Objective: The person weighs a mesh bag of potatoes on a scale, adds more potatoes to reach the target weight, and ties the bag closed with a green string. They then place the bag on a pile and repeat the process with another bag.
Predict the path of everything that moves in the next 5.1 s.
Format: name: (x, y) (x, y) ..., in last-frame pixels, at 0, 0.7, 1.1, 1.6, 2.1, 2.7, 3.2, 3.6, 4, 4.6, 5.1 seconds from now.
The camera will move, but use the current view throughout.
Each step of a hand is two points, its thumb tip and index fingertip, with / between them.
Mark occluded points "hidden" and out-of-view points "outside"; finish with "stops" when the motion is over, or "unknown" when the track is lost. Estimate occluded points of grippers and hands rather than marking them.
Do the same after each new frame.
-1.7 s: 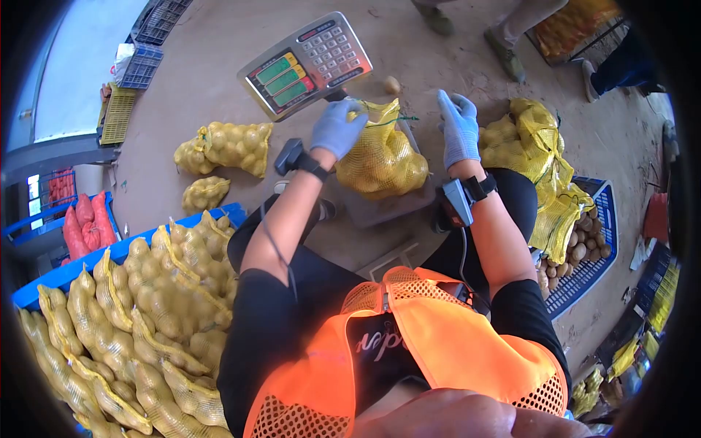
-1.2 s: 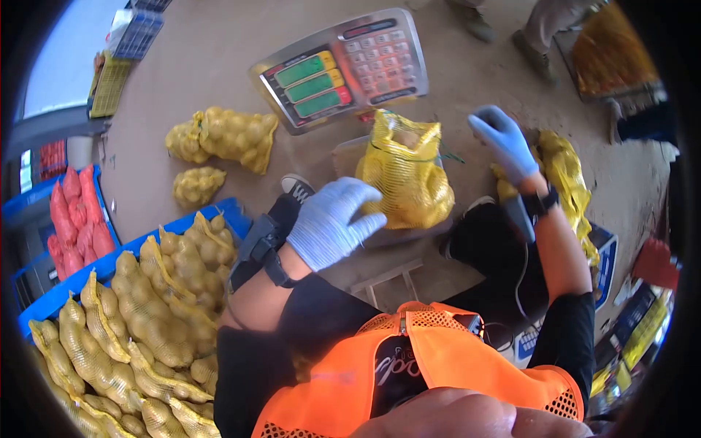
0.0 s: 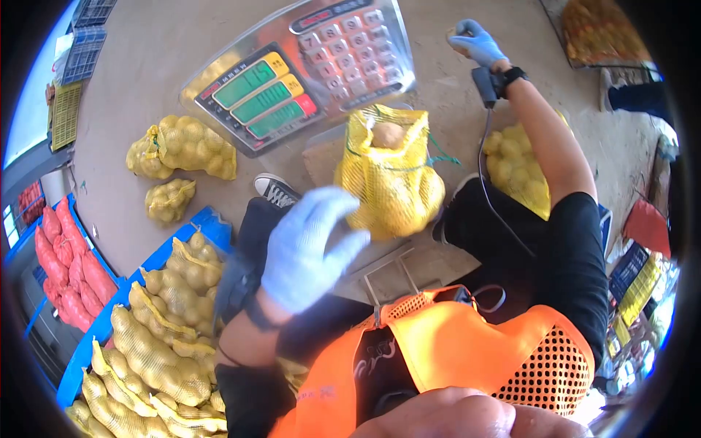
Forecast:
yellow mesh bag of potatoes with green string: (388, 178) (438, 240) (442, 255) (427, 254) (424, 247) (421, 241) (422, 241) (422, 252) (417, 286) (410, 283) (418, 267)
small potato: (455, 38) (553, 308) hidden hidden hidden hidden hidden hidden hidden hidden hidden
white paper label: hidden hidden hidden hidden (532, 292) (524, 297) (522, 293) (548, 286) (532, 403) (389, 302) (392, 311)
left hand: (362, 237)/(353, 205) (412, 271)/(407, 270) (391, 329)/(382, 331) (384, 322)/(373, 319) (380, 310)/(373, 308) (382, 304)/(374, 301) (386, 303)/(376, 302) (384, 312)/(374, 314) (408, 332)/(403, 328) (383, 335)/(377, 332) (392, 332)/(387, 329)
right hand: (449, 40)/(453, 34) (561, 300)/(559, 293) (526, 288)/(528, 286) (526, 274)/(528, 271) (534, 297)/(536, 294) (520, 306)/(521, 296) (520, 302)/(521, 294) (551, 293)/(551, 289) (535, 388)/(531, 379) (421, 293)/(418, 266) (437, 279)/(435, 274)

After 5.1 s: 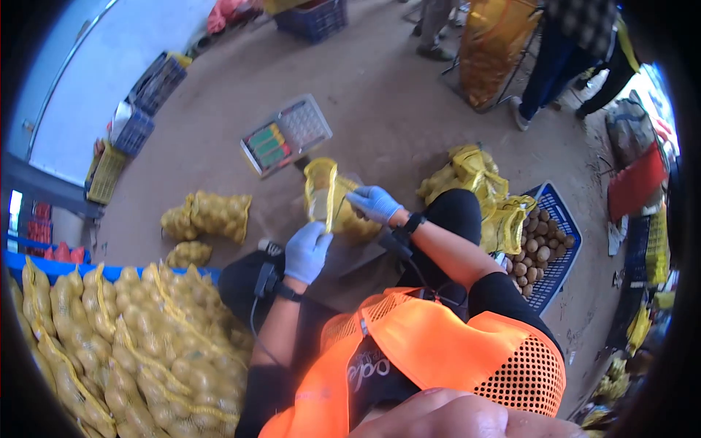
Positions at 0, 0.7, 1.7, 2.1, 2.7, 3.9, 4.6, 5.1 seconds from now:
yellow mesh bag of potatoes with green string: (342, 206) (355, 221) (334, 219) (335, 212) (352, 208) (358, 206) (342, 218) (339, 217)
left hand: (327, 237)/(323, 231) (311, 174)/(318, 187) (290, 217)/(289, 214) (360, 217)/(378, 210) (361, 267)/(362, 264) (252, 183)/(257, 184) (312, 172)/(318, 171) (281, 202)/(286, 200)
right hand: (347, 197)/(354, 210) (345, 227)/(345, 179) (326, 190)/(329, 204) (326, 211)/(331, 212) (324, 225)/(323, 212) (325, 215)/(326, 214) (329, 203)/(332, 200) (336, 202)/(334, 189)

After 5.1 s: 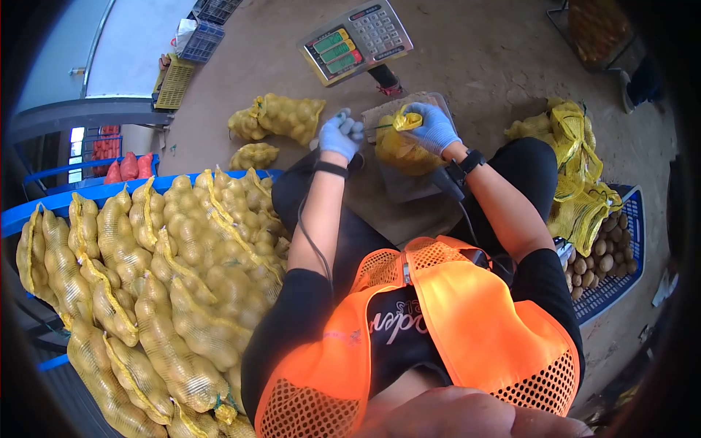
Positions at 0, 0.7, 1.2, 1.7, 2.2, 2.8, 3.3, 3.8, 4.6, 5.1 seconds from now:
yellow mesh bag of potatoes with green string: (407, 142) (415, 146) (412, 142) (413, 133) (413, 131) (414, 131) (419, 140) (353, 155) (261, 152) (261, 152)
left hand: (344, 115)/(349, 113) (398, 111)/(401, 103) (390, 144)/(385, 142) (395, 137)/(404, 136) (392, 143)/(393, 138) (391, 132)/(388, 128) (347, 140)/(360, 141) (317, 181)/(337, 164) (310, 420)/outside (502, 340)/(532, 360)
right hand: (405, 125)/(406, 110) (401, 118)/(396, 134) (395, 140)/(395, 128) (396, 125)/(398, 125) (394, 125)/(401, 131) (394, 121)/(396, 127) (384, 124)/(386, 122) (313, 236)/(301, 221) (396, 166)/(401, 156) (545, 75)/(544, 75)

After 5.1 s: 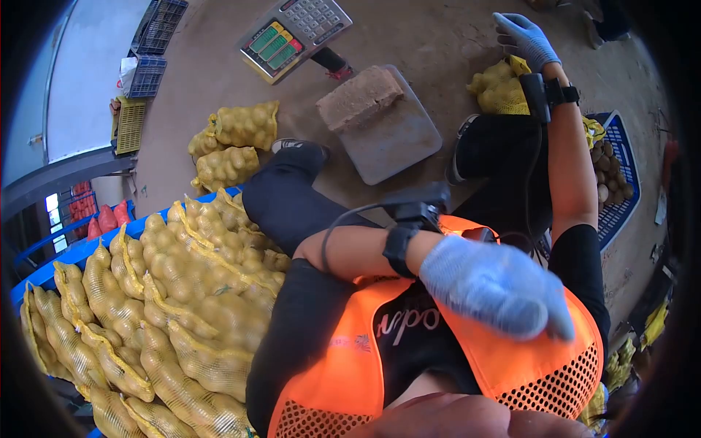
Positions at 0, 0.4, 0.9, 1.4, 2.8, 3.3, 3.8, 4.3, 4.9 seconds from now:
left hand: (530, 313)/(566, 323) (440, 166)/(445, 169) (472, 131)/(472, 113) (461, 111)/(459, 103) (457, 218)/(454, 202) (364, 205)/(355, 197) (276, 206)/(275, 203) (303, 218)/(296, 216) (320, 108)/(302, 106)
right hand: (496, 16)/(495, 18) (578, 71)/(569, 65) (539, 142)/(534, 125) (518, 120)/(516, 116) (498, 246)/(503, 241) (458, 211)/(460, 199) (311, 190)/(307, 186) (326, 206)/(322, 199) (513, 140)/(533, 120)

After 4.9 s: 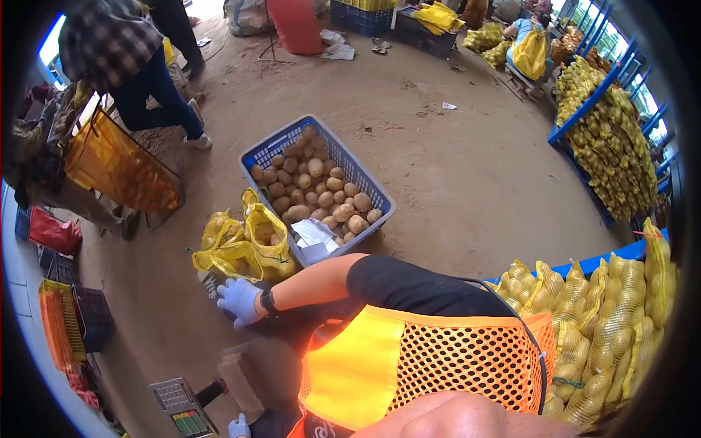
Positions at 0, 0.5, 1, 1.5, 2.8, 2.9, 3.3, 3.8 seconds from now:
yellow mesh bag of potatoes with green string: (222, 231) (222, 231) (222, 231) (222, 231) (184, 269) (180, 292) (235, 372) (247, 386)
right hand: (238, 325)/(225, 304) (199, 257)/(198, 232) unknown

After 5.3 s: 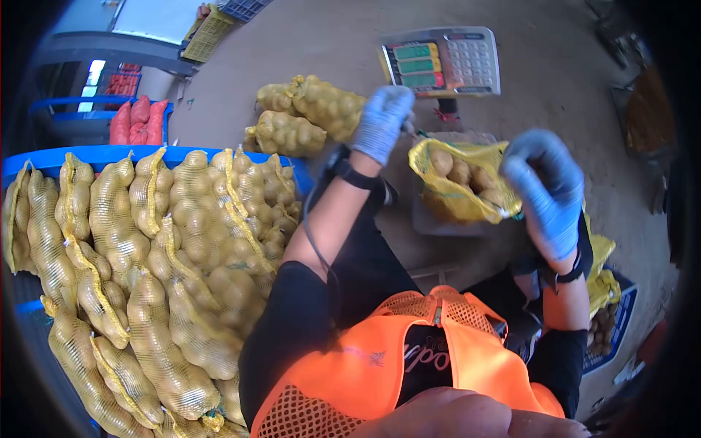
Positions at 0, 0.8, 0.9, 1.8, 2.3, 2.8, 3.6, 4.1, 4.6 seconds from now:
large potato: hidden hidden hidden (469, 168) (531, 163) (633, 289) hidden hidden hidden
white paper label: hidden hidden hidden hidden hidden hidden (549, 318) (574, 203) (467, 206)
left hand: (407, 97)/(409, 96) (434, 128)/(439, 146) (430, 123)/(439, 142) (430, 122)/(438, 137) (419, 128)/(432, 148) (380, 136)/(386, 142) (329, 157)/(327, 155) (383, 183)/(368, 165) (436, 214)/(447, 203)
right hand: (514, 165)/(518, 158) (452, 179)/(450, 171) (453, 181)/(452, 177) (462, 153)/(466, 143) (562, 160)/(512, 151) (643, 308)/(647, 263) (553, 321)/(553, 323) (569, 239)/(573, 246) (467, 226)/(475, 204)

